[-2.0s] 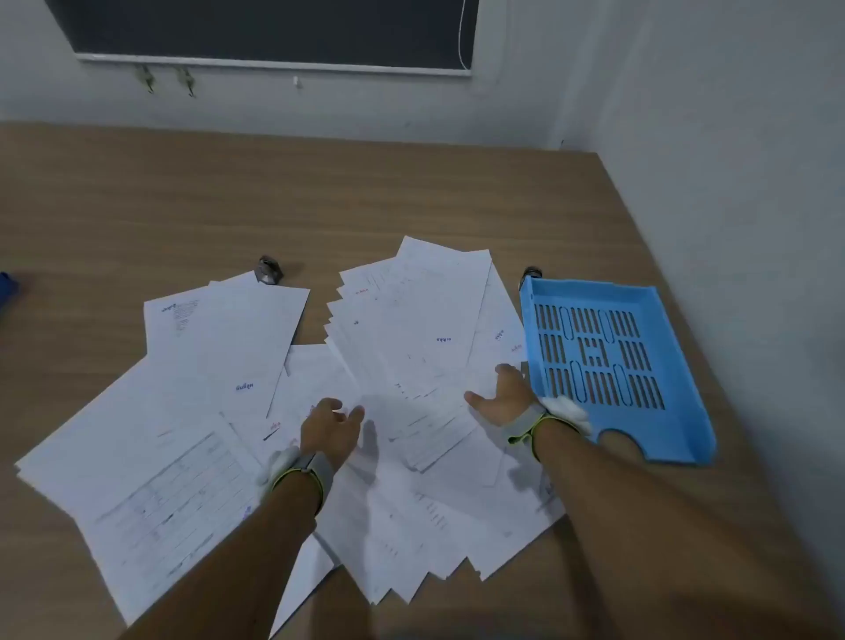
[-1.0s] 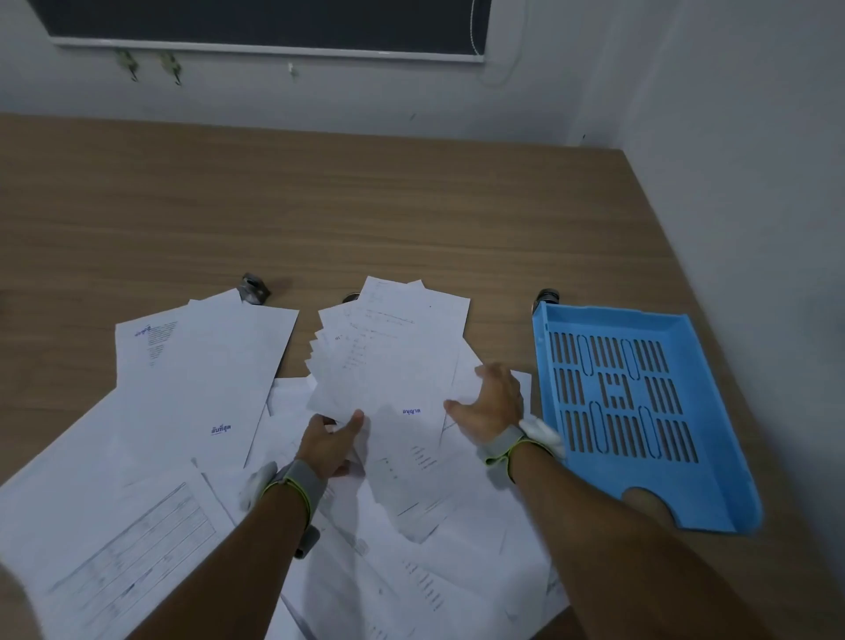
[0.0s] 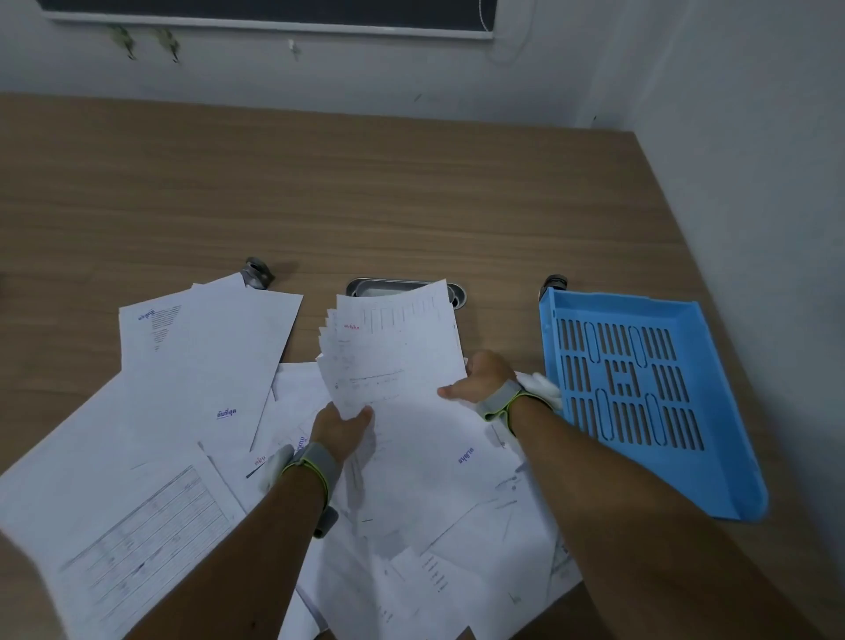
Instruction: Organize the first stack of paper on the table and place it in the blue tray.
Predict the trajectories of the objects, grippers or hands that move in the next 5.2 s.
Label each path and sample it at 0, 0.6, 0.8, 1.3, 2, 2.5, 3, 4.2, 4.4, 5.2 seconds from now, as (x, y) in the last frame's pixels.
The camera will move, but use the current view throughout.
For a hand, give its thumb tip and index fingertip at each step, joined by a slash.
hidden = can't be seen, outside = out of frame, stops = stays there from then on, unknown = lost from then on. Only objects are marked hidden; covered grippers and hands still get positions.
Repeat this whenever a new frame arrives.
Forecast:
stack of white papers with printed text: (407, 402) (418, 371) (428, 340) (432, 326) (436, 368) (431, 372) (440, 367) (448, 366) (445, 366) (560, 416)
left hand: (369, 406)/(357, 405) (374, 374)/(344, 360) (383, 334)/(354, 322) (409, 335)/(376, 318) (402, 367)/(369, 348) (391, 403)/(367, 378) (395, 400)/(376, 397) (425, 355)/(405, 351) (411, 391)/(394, 392) (539, 398)/(525, 390)
right hand: (437, 390)/(456, 384) (446, 408)/(457, 389) (444, 372)/(472, 359) (460, 374)/(482, 372) (471, 402)/(493, 391) (465, 416)/(487, 415) (469, 426)/(480, 423) (497, 367)/(513, 353) (490, 402)/(504, 389) (662, 467)/(660, 452)

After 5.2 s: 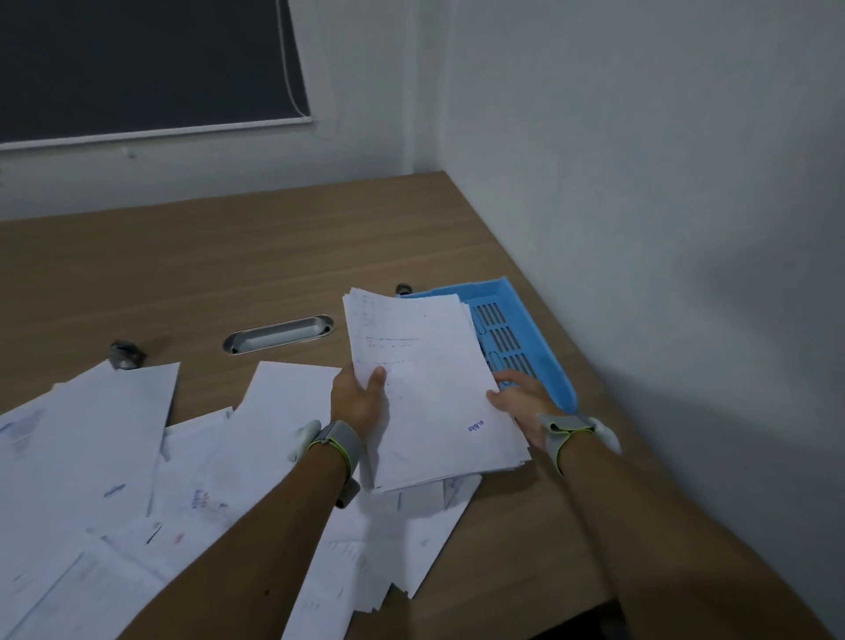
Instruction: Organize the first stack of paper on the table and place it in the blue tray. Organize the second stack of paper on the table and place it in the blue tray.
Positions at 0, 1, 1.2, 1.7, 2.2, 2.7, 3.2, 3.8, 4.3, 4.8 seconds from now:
stack of white papers with printed text: (429, 389) (469, 357) (469, 360) (478, 359) stops
stack of plain white papers: (297, 429) (297, 429) (297, 429) (297, 429) (288, 497) (295, 493) (291, 518) (286, 548) (270, 530) (282, 515)
left hand: (382, 367)/(376, 368) (451, 367)/(434, 363) (436, 364)/(426, 355) (268, 403)/(268, 399) (221, 496)/(210, 499) (246, 504)/(194, 524) (217, 512)/(193, 526) (202, 521)/(184, 519) (183, 517)/(152, 525) (219, 502)/(217, 495)
right hand: (489, 390)/(486, 381) (520, 353)/(521, 342) (504, 343)/(506, 333) (406, 357)/(403, 351) (341, 430)/(369, 418) (334, 441)/(362, 407) (333, 438)/(357, 440) (322, 472)/(357, 457) (310, 448)/(318, 445) (318, 446)/(350, 437)

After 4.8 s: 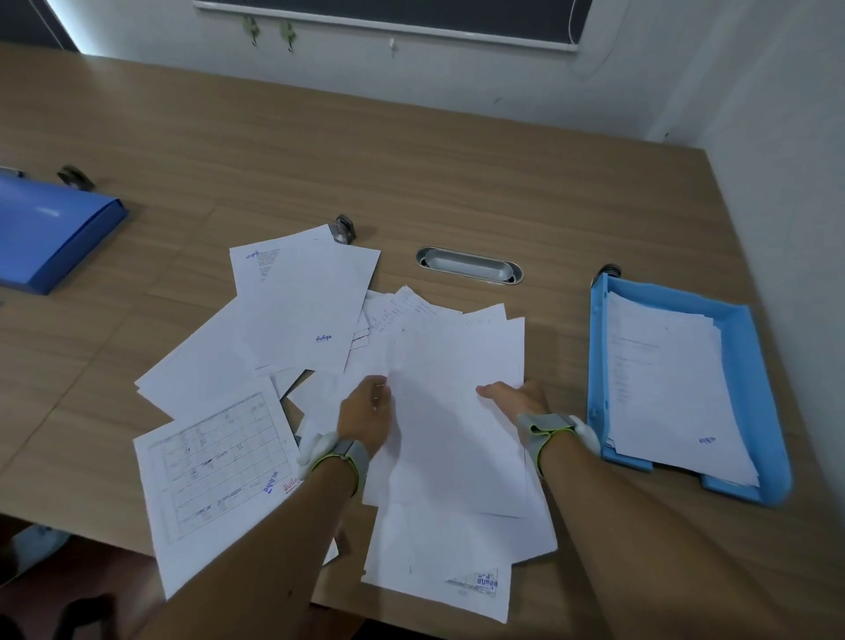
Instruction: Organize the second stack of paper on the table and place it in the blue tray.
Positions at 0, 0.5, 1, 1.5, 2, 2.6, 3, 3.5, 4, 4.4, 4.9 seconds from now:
stack of plain white papers: (452, 435) (453, 443) (458, 433) (465, 428) (475, 382) (513, 276) (506, 310) (511, 294) (496, 315) (508, 281) (512, 293)
left hand: (384, 388)/(382, 382) (375, 390)/(361, 378) (404, 403)/(394, 398) (410, 417)/(408, 413) (427, 349)/(389, 349) (471, 299)/(449, 273) (485, 302)/(444, 269) (465, 290)/(440, 272) (471, 332)/(451, 310) (477, 303)/(446, 284) (484, 318)/(464, 293)
right hand: (479, 386)/(504, 392) (503, 400)/(502, 408) (503, 398)/(521, 396) (520, 385)/(519, 373) (534, 355)/(528, 333) (541, 307)/(556, 293) (526, 334)/(551, 326) (530, 320)/(538, 323) (510, 345)/(519, 340) (525, 320)/(528, 318) (522, 333)/(528, 339)

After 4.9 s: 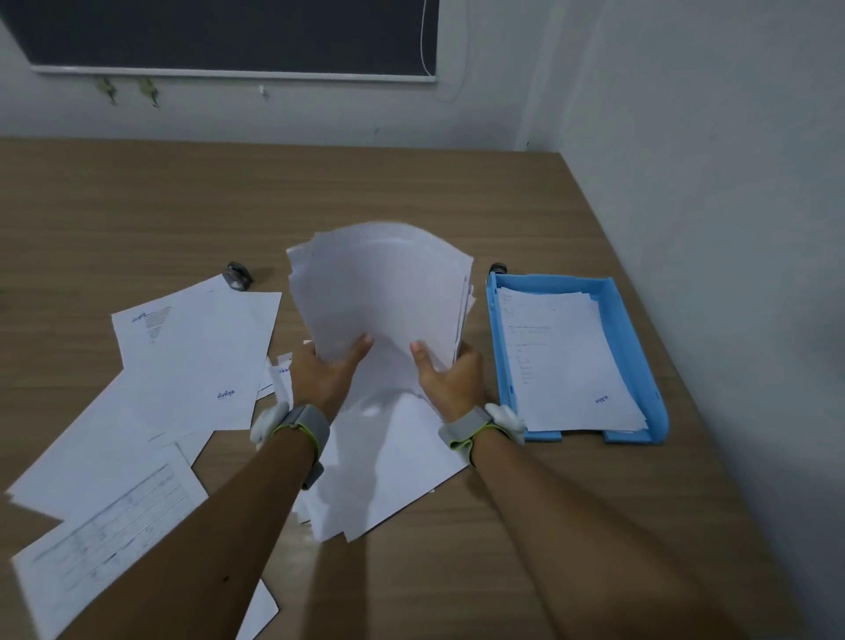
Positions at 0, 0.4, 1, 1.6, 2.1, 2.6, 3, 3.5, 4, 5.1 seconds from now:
stack of plain white papers: (383, 310) (391, 333) (389, 339) (393, 332) (388, 333) (389, 317) (392, 344) (401, 355) (406, 339) (418, 327)
left hand: (373, 337)/(350, 318) (344, 297)/(337, 299) (309, 257)/(311, 290) (267, 268)/(318, 274) (367, 335)/(347, 312) (366, 300)/(339, 274) (381, 329)/(354, 305) (366, 318)/(355, 310) (329, 249)/(327, 271) (384, 318)/(370, 319)
right hand: (413, 343)/(421, 348) (419, 360)/(433, 354) (416, 356)/(438, 347) (436, 328)/(445, 338) (417, 334)/(438, 315) (427, 298)/(434, 300) (417, 351)/(439, 356) (426, 379)/(445, 377) (431, 365)/(451, 365) (451, 338)/(463, 329)

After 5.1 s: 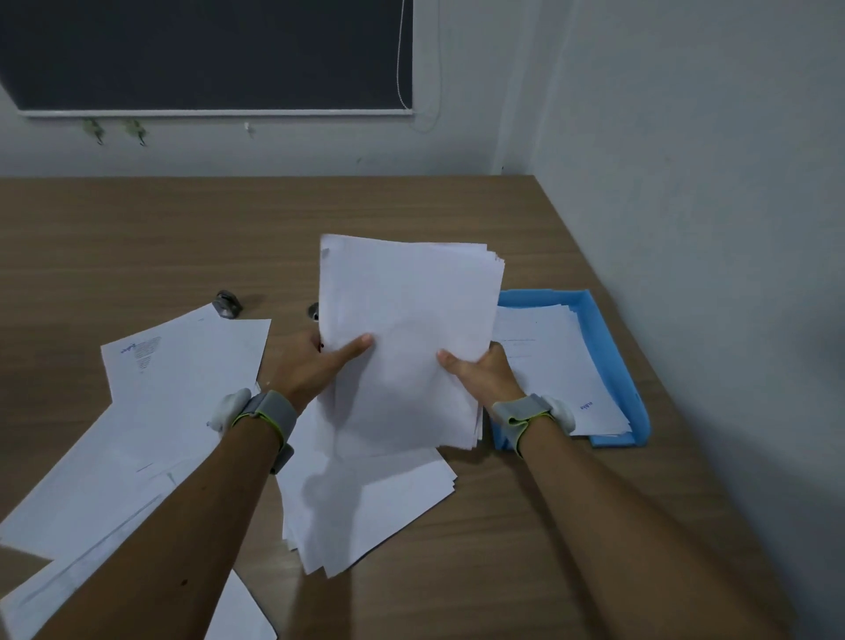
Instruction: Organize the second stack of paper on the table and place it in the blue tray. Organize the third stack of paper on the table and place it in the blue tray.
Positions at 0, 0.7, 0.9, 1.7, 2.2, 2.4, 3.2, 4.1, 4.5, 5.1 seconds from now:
stack of plain white papers: (407, 343) (536, 397) (558, 370) (550, 367) stops
stack of white papers with blue corner writing: (359, 499) (359, 499) (359, 499) (359, 499) (359, 499) (359, 499) (311, 443) (309, 429) (301, 449) (332, 443)
stack of white papers with blue handwritten note: (172, 409) (172, 409) (172, 409) (172, 409) (172, 409) (172, 409) (172, 409) (201, 418) (205, 417) (238, 417)
left hand: (373, 335)/(360, 337) (502, 381)/(497, 386) (522, 376)/(515, 375) (543, 368)/(520, 349) (407, 369)/(396, 356) (314, 417)/(301, 410) (201, 479)/(160, 496) (270, 472)/(270, 462) (256, 464)/(222, 437) (312, 454)/(286, 433)
right hand: (439, 352)/(450, 343) (580, 371)/(585, 367) (601, 342)/(609, 338) (587, 342)/(597, 336) (486, 330)/(484, 321) (424, 367)/(428, 368) (390, 426)/(411, 422) (404, 411)/(413, 399) (394, 437)/(410, 433) (386, 438)/(410, 447)

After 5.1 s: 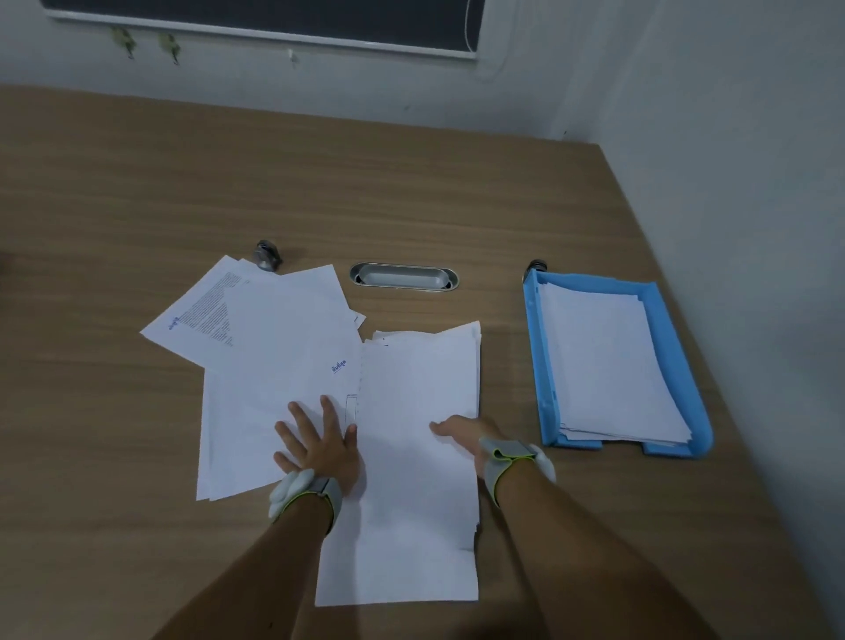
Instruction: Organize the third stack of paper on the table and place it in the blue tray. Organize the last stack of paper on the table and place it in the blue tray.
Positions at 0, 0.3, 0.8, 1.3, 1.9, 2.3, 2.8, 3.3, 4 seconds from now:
stack of white papers with blue corner writing: (416, 449) (424, 443) (460, 305) (451, 352) (448, 321) (450, 341) (545, 344) (596, 377) (616, 370)
left hand: (351, 428)/(324, 403) (352, 412)/(327, 401) (424, 293)/(406, 289) (452, 313)/(415, 292) (437, 321)/(407, 305) (416, 362)/(411, 361) (502, 357)/(498, 362) (587, 385)/(571, 390) (417, 350)/(409, 346)
right hand: (433, 423)/(453, 433) (457, 430)/(489, 424) (494, 331)/(505, 321) (490, 359)/(500, 355) (493, 344)/(503, 344) (500, 375)/(507, 372) (610, 353)/(612, 349) (670, 378)/(673, 363) (515, 343)/(515, 334)

